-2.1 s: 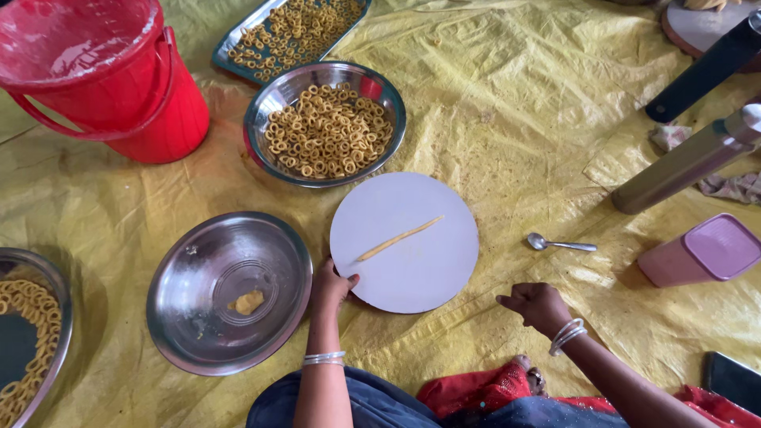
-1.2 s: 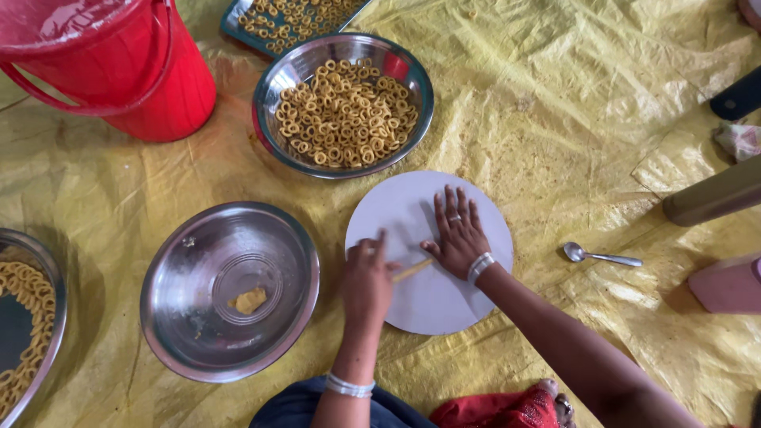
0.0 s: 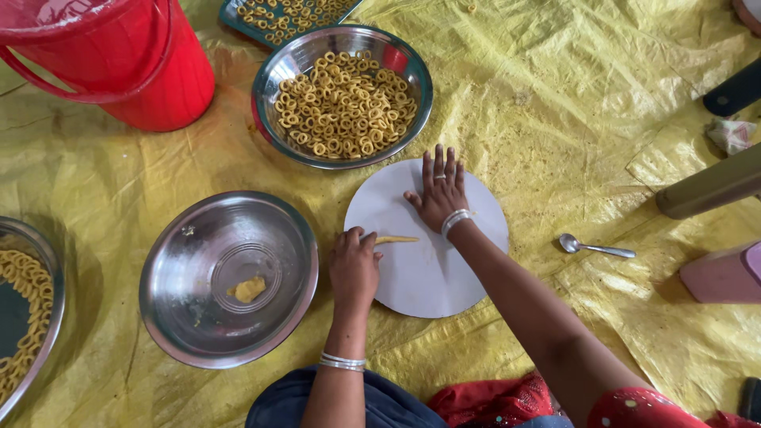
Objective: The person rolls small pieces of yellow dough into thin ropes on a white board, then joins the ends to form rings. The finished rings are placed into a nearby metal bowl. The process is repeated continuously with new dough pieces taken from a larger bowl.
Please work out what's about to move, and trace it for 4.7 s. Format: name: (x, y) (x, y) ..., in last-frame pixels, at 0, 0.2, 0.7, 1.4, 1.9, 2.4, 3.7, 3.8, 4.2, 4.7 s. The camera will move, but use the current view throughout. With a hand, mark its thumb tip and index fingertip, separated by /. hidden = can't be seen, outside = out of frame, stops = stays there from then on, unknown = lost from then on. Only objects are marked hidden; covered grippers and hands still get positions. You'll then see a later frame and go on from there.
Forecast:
long yellow dough rope: (390, 239) (388, 238) (388, 241) (385, 227) (386, 225) (383, 223) (417, 197) stops
small yellow dough piece: hidden hidden (442, 230) (441, 225) (463, 248) hidden hidden (454, 244) (456, 266) (450, 260)
left hand: (380, 255)/(373, 236) (380, 257)/(372, 235) (379, 258)/(371, 228) (400, 260)/(398, 231) (392, 251)/(391, 229) (391, 251)/(392, 225) (367, 238)/(369, 221) stops
right hand: (405, 198)/(429, 155) (430, 220)/(447, 179) (426, 252)/(440, 207) (414, 239)/(426, 197) (433, 287)/(446, 249) (415, 230)/(430, 184) (411, 246)/(435, 194) (406, 220)/(436, 172) (402, 262)/(428, 210) (428, 241)/(457, 199)

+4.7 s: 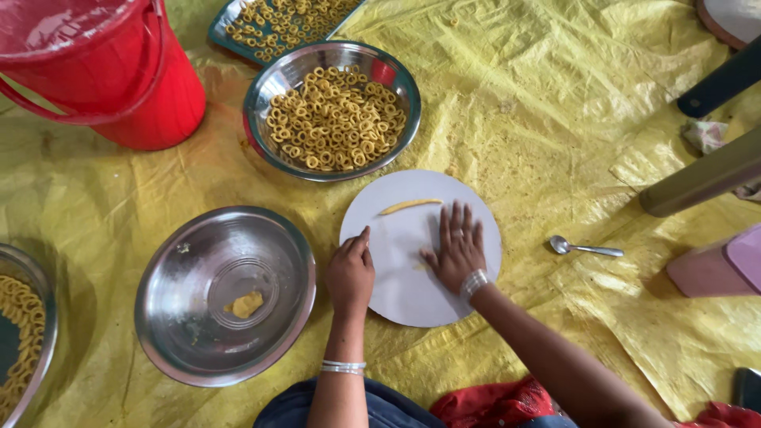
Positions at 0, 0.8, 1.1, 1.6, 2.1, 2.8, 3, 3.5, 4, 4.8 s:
small yellow dough piece: (445, 264) (442, 268) (446, 262) (444, 260) (435, 250) (442, 249) (438, 259) (427, 243) (413, 255) (411, 253)
left hand: (365, 245)/(367, 228) (364, 244)/(366, 228) (364, 245)/(366, 228) (365, 245)/(367, 228) (369, 239)/(365, 225) (357, 238)/(358, 225) (368, 242)/(368, 238) (423, 256)/(427, 254) (405, 245)/(404, 232) (410, 248)/(403, 235)
right hand: (422, 246)/(448, 204) (440, 245)/(463, 206) (417, 298)/(430, 246) (415, 297)/(427, 246) (407, 269)/(420, 225) (406, 267)/(419, 225) (414, 270)/(417, 254) (435, 245)/(438, 237) (429, 249)/(429, 244) (422, 257)/(422, 249)

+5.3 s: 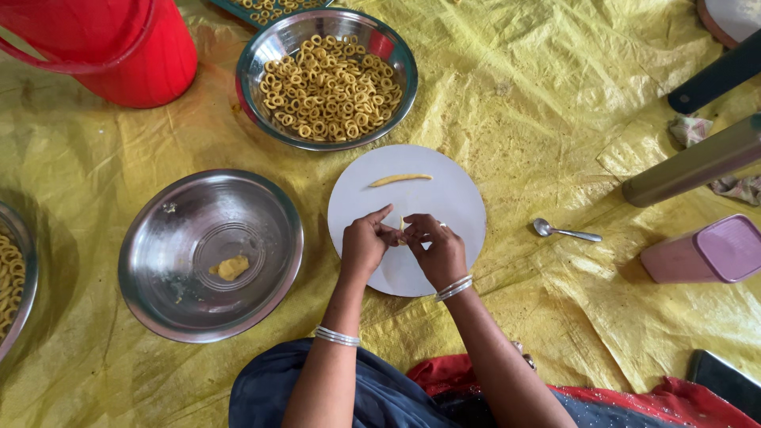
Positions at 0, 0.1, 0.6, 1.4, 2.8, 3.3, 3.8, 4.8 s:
small yellow dough piece: (401, 235) (401, 235) (403, 250) (397, 242) (422, 242) (416, 238) (411, 235) (414, 222)
left hand: (398, 233)/(393, 207) (394, 235)/(390, 204) (398, 243)/(387, 200) (393, 238)/(387, 219) (349, 203)/(363, 209) (348, 203)/(362, 210) (343, 202)/(353, 198) (390, 229)/(395, 223)
right hand: (402, 236)/(408, 221) (402, 237)/(409, 222) (409, 242)/(399, 233) (420, 233)/(420, 223) (412, 258)/(430, 220) (388, 268)/(413, 222) (409, 264)/(412, 227) (420, 226)/(419, 217)

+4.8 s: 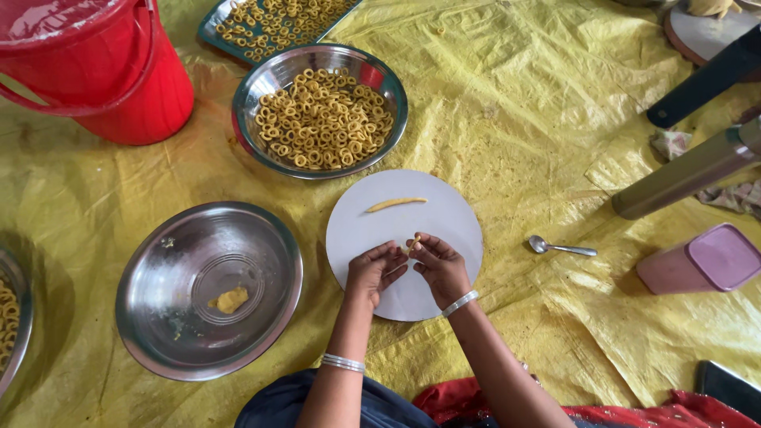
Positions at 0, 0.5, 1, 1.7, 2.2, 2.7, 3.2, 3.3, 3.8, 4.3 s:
long yellow dough rope: (396, 202) (396, 202) (396, 202) (396, 202) (396, 202) (396, 202) (396, 202) (396, 202) (391, 202) (413, 257)
small yellow dough piece: (414, 244) (401, 248) (399, 253) (399, 257) (402, 260) (398, 252) (393, 254) (387, 239) hidden hidden
left hand: (391, 251)/(395, 245) (389, 242)/(388, 235) (395, 247)/(391, 233) (396, 256)/(390, 232) (399, 258)/(392, 230) (394, 256)/(384, 224) (382, 241)/(386, 230) (369, 235)/(373, 225) (338, 233)/(342, 217) (340, 245)/(336, 227)
right hand: (420, 248)/(418, 239) (410, 248)/(412, 241) (407, 250)/(405, 242) (405, 252)/(402, 245) (407, 254)/(406, 238) (417, 247)/(413, 238) (415, 237)/(388, 245) (408, 213)/(383, 221) (386, 210)/(395, 177) (366, 258)/(380, 208)

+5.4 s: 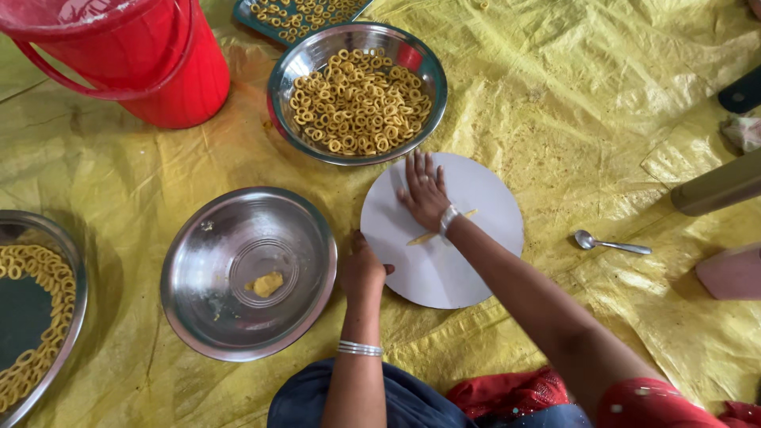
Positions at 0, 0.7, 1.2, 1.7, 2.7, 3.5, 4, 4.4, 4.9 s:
long yellow dough rope: (441, 227) (444, 240) (435, 223) (442, 246) (438, 207) (431, 202) (433, 227) (435, 212) (442, 219)
left hand: (365, 240)/(361, 243) (387, 265)/(354, 231) (370, 257)/(355, 236) (360, 239)/(357, 239) (383, 266)/(352, 232) (382, 268)/(352, 234) (382, 268)/(355, 238) (377, 255)/(362, 246) (366, 254)/(362, 241)
right hand: (391, 206)/(403, 165) (380, 246)/(384, 195) (377, 204)/(397, 158) (410, 238)/(426, 191) (397, 173)/(421, 136) (419, 190)/(437, 148) (432, 236)/(435, 199) (424, 209)/(433, 164) (395, 252)/(401, 212)

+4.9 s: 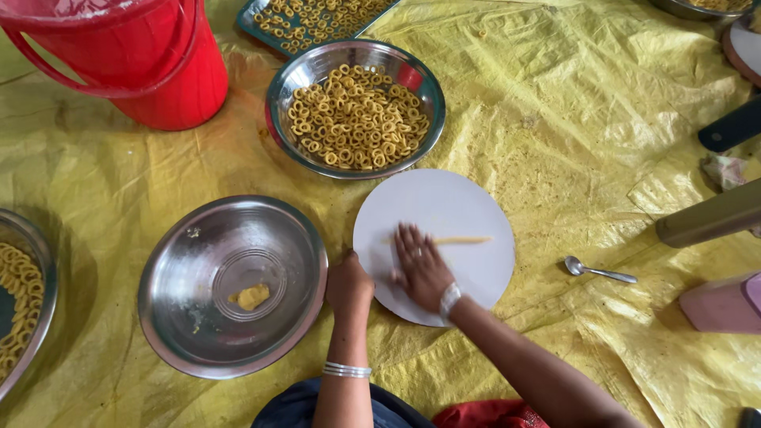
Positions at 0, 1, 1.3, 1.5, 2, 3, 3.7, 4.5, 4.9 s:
long yellow dough rope: (440, 240) (433, 235) (432, 257) (429, 263) (429, 227) (432, 268) (434, 235) (434, 238) (449, 226)
left hand: (359, 270)/(355, 256) (363, 266)/(357, 263) (360, 265)/(355, 261) (357, 260)/(352, 257) (349, 272)/(352, 274) stops
right hand: (388, 270)/(397, 229) (373, 260)/(386, 216) (401, 290)/(404, 244) (413, 285)/(419, 241) (375, 237)/(388, 197) (404, 297)/(419, 247) (407, 230)/(430, 188) (423, 281)/(439, 231) (457, 214)/(480, 176)

